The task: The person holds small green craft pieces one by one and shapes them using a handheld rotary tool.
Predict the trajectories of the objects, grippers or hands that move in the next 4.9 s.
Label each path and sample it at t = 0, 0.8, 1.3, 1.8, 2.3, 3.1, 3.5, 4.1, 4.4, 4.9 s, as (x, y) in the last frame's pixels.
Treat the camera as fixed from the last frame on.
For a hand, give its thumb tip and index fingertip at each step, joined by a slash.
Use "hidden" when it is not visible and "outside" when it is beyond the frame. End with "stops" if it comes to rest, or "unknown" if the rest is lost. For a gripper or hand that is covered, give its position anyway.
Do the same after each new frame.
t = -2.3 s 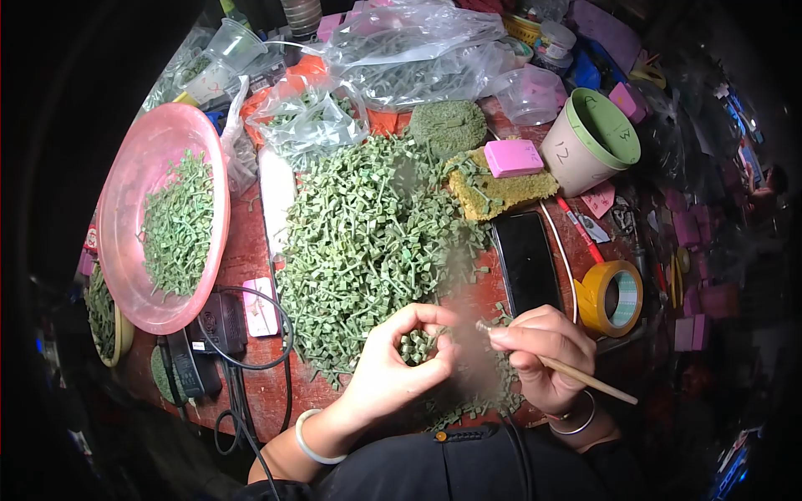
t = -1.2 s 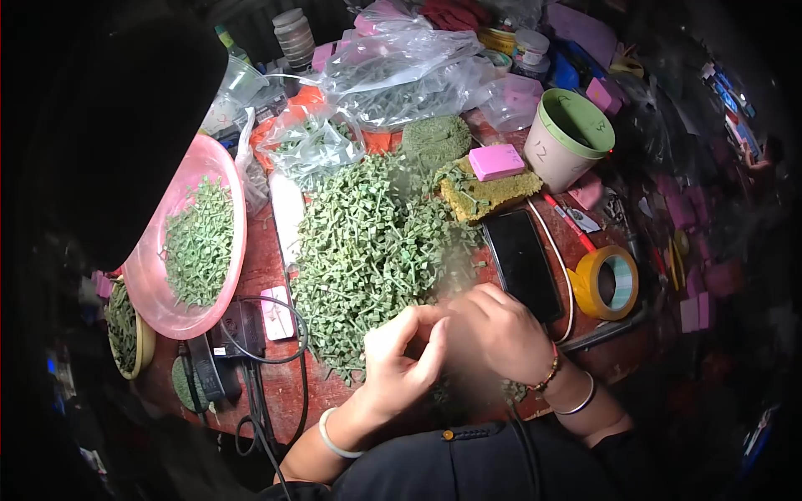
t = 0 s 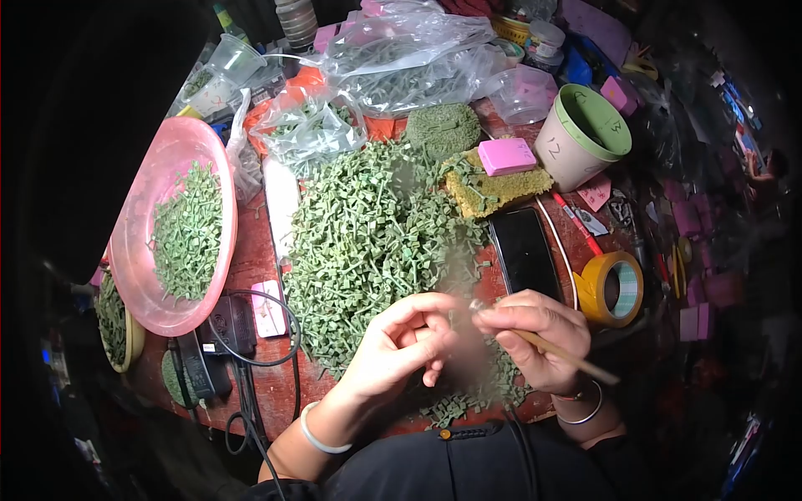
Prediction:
wooden-handled craft tool: (536, 339) (551, 347) (557, 330) (550, 346) (557, 336) (549, 344) (548, 344) (552, 350) (566, 340) (569, 334)
small green craft piece: (449, 321) (445, 319) (449, 322) (447, 321) (449, 324) (451, 327) (453, 331) (455, 337) (457, 341) (455, 350)
left hand: (441, 335)/(454, 304) (446, 339)/(454, 303) (449, 340)/(457, 309) (447, 336)/(457, 303) (454, 344)/(458, 309) (457, 343)/(462, 315) (458, 342)/(463, 324) (458, 345)/(466, 330) (453, 344)/(466, 331) (437, 319)/(457, 328)
right hand: (493, 337)/(492, 308) (491, 348)/(491, 329) (503, 347)/(493, 330) (498, 341)/(492, 323) (511, 330)/(503, 320) (492, 347)/(491, 332) (493, 354)/(494, 334) (490, 357)/(493, 343) (507, 354)/(504, 337) (516, 344)/(506, 329)

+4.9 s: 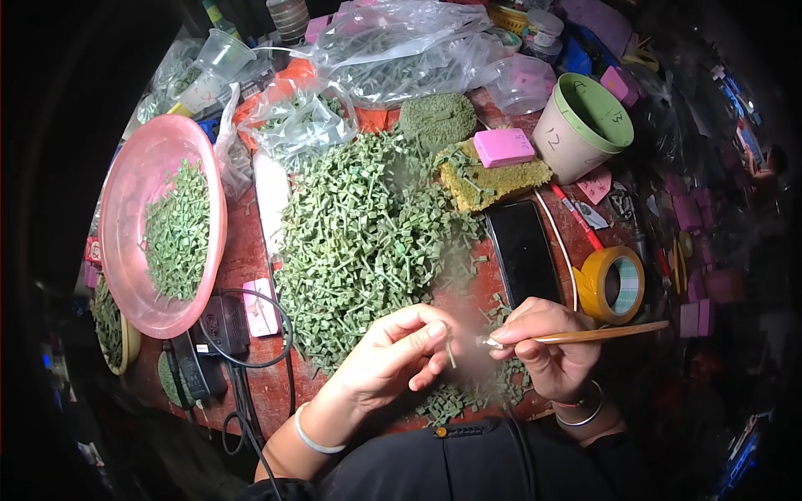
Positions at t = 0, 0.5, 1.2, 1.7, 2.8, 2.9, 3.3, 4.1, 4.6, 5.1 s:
wooden-handled craft tool: (569, 337) (560, 344) (554, 363) (556, 356) (478, 324) (476, 324) (472, 319) (541, 329) (562, 350) (553, 341)
left hand: (431, 319)/(451, 328) (443, 330)/(458, 343) (445, 333)/(456, 347) (441, 332)/(454, 346) (421, 315)/(416, 330) (421, 315)/(416, 330) (425, 315)/(418, 331) (440, 336)/(447, 307) (441, 335)/(442, 309) (449, 347)/(450, 319)
right hand: (513, 347)/(503, 331) (494, 362)/(488, 340) (495, 366)/(491, 356) (488, 359)/(490, 348) (480, 310)/(472, 300) (479, 312)/(471, 302) (472, 318)/(467, 309) (570, 337)/(495, 305) (504, 355)/(491, 337) (495, 348)/(486, 328)

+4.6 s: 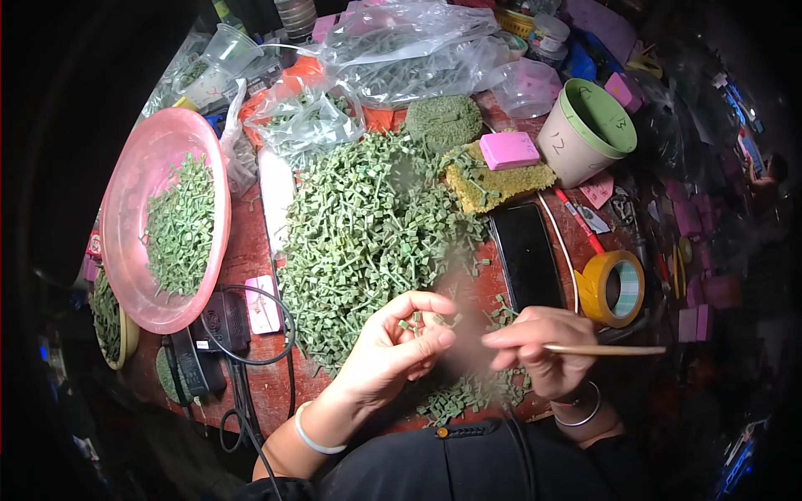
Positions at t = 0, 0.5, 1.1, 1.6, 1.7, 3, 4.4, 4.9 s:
wooden-handled craft tool: (566, 349) (557, 341) (560, 325) (557, 309) (570, 313) (539, 361) hidden (529, 387)
small green craft piece: (449, 322) (449, 329) hidden hidden hidden (452, 326) (446, 344) (444, 350)
left hand: (446, 334)/(447, 309) (453, 347)/(455, 319) (458, 353)/(460, 339) (458, 352)/(462, 340) (457, 348)/(461, 336) (451, 346)/(453, 309) (443, 324)/(447, 316) (435, 326)/(442, 324)
right hand: (510, 354)/(496, 336) (500, 347)/(491, 328) (512, 337)/(497, 327) (520, 322)/(497, 325) (525, 319)/(506, 320) (501, 340)/(491, 332) unknown

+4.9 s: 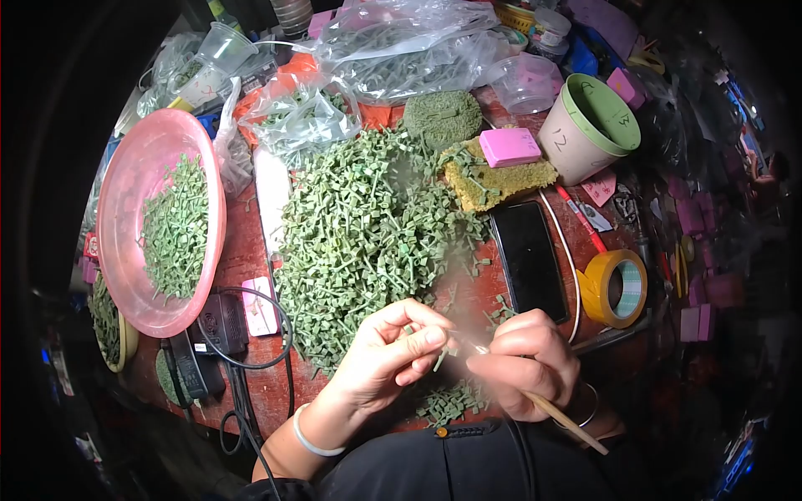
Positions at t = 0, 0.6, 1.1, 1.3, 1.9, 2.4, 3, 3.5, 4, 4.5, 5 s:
wooden-handled craft tool: (529, 393) (544, 383) (541, 393) (548, 383) (506, 353) (542, 336) (553, 327) (565, 330) (487, 325) (518, 324) (505, 341)
small green craft piece: (442, 354) (443, 353) (445, 358) (446, 354) (452, 330) (445, 322) (448, 325) hidden hidden hidden hidden
small green craft piece: hidden hidden hidden hidden hidden hidden hidden hidden hidden (463, 312) (449, 336)
left hand: (434, 330)/(441, 327) (436, 332)/(445, 325) (443, 339)/(447, 332) (441, 336)/(450, 325) (446, 338)/(446, 314) (444, 343)/(446, 306) (448, 349)/(453, 303) (454, 358)/(458, 311) (416, 318)/(412, 326) (432, 316)/(434, 305) (447, 336)/(446, 328)
right hand: (486, 367)/(474, 361) (493, 362)/(488, 354) (491, 372)/(485, 365) (494, 363)/(492, 355) (471, 349)/(477, 327) (546, 349)/(503, 298) (499, 329)/(500, 312) (509, 330)/(508, 320) (483, 307)/(481, 297) (480, 324)/(493, 303) (482, 350)/(487, 332)

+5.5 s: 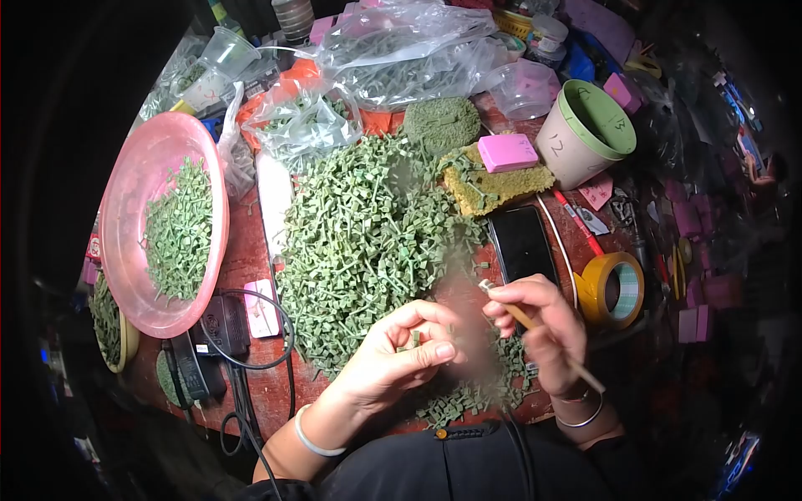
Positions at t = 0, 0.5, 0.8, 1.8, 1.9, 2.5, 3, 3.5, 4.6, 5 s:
wooden-handled craft tool: (534, 329) (546, 361) (531, 379) (522, 395) (524, 393) (543, 379) (565, 341) (543, 374) (570, 325) (564, 325)
small green craft piece: (454, 333) (452, 332) (444, 343) (440, 346) (440, 347) (447, 349) (456, 341) (457, 340) hidden hidden
left hand: (447, 344)/(448, 325) (439, 335)/(451, 315) (431, 325)/(446, 320) (428, 322)/(441, 330) (427, 325)/(440, 332) (434, 327)/(446, 337) (446, 341)/(454, 323) (448, 341)/(457, 321) (458, 360)/(460, 318) (461, 365)/(462, 328)
right hand: (525, 336)/(500, 290) (494, 344)/(493, 330) (482, 359)/(482, 340) (467, 376)/(466, 353) (467, 377)/(468, 354) (483, 372)/(485, 352) (508, 336)/(508, 323) (491, 351)/(491, 340) (528, 330)/(516, 324) (512, 333)/(510, 323)

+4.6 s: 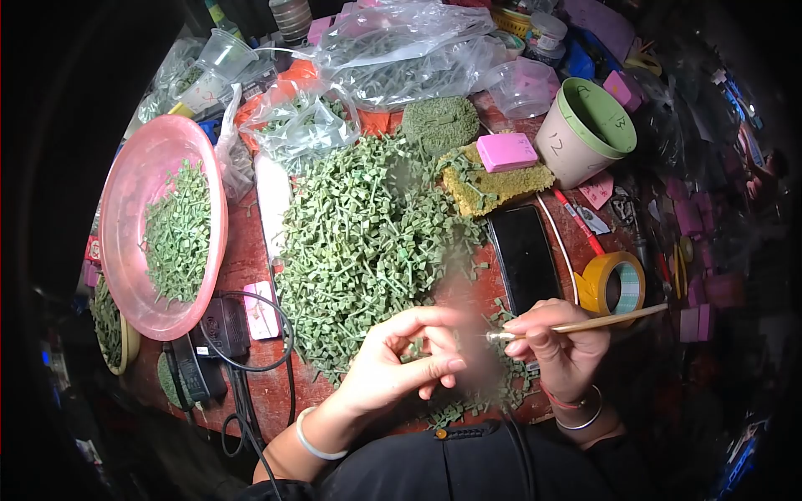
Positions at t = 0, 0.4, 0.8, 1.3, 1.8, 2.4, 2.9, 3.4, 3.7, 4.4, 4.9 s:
wooden-handled craft tool: (570, 327) (564, 327) (559, 338) (524, 333) (497, 329) (504, 349) (530, 334) (561, 333) (564, 325) (559, 340) (564, 341)
small green craft piece: hidden hidden hidden hidden hidden hidden (448, 329) (451, 341) (446, 344) (448, 347) (457, 365)
left hand: (457, 362)/(459, 320) (460, 367)/(461, 329) (450, 347)/(460, 318) (422, 316)/(429, 330) (432, 327)/(434, 319) (456, 360)/(456, 343) (447, 342)/(454, 319) (442, 339)/(459, 332) (435, 330)/(453, 317) (439, 331)/(456, 321) (450, 343)/(462, 341)
right hand: (527, 332)/(515, 326) (511, 335)/(509, 325) (502, 349)/(503, 333) (478, 328)/(468, 312) (485, 334)/(486, 322) (469, 367)/(477, 344) (507, 336)/(495, 299) (504, 343)/(500, 326) (524, 330)/(509, 321) (499, 346)/(501, 329) (500, 365)/(502, 341)

